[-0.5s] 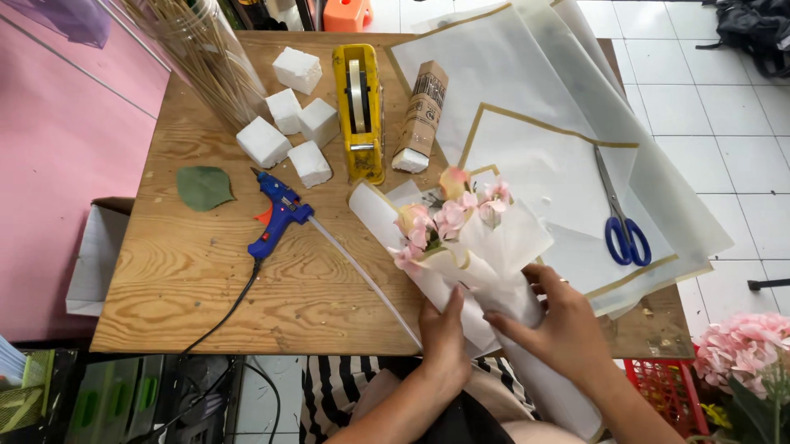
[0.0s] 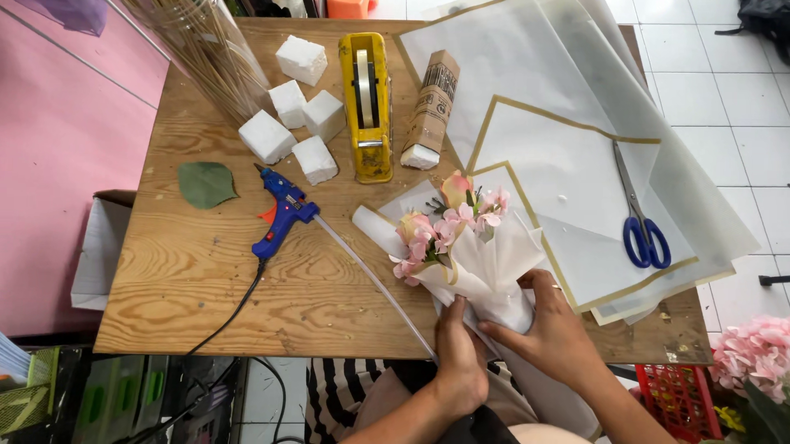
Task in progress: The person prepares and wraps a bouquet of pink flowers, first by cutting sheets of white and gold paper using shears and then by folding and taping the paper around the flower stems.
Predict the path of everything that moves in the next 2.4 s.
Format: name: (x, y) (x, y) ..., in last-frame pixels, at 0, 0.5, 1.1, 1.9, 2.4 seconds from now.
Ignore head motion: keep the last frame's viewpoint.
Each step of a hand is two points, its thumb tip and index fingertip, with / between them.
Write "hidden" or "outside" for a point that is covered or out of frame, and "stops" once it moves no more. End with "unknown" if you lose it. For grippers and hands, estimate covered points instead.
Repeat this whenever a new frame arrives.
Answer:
pink flower bouquet in white and gold wrapping paper: (475, 263) (475, 264) (481, 266) (488, 267) (505, 268)
left hand: (462, 300)/(463, 278) (459, 301)/(460, 279) (476, 326)/(486, 310) (499, 320)/(498, 317) (517, 343)/(522, 322)
right hand: (485, 326)/(519, 285) (507, 295)/(507, 251) (517, 291)/(512, 268) (522, 309)/(527, 275) (542, 321)/(564, 288)

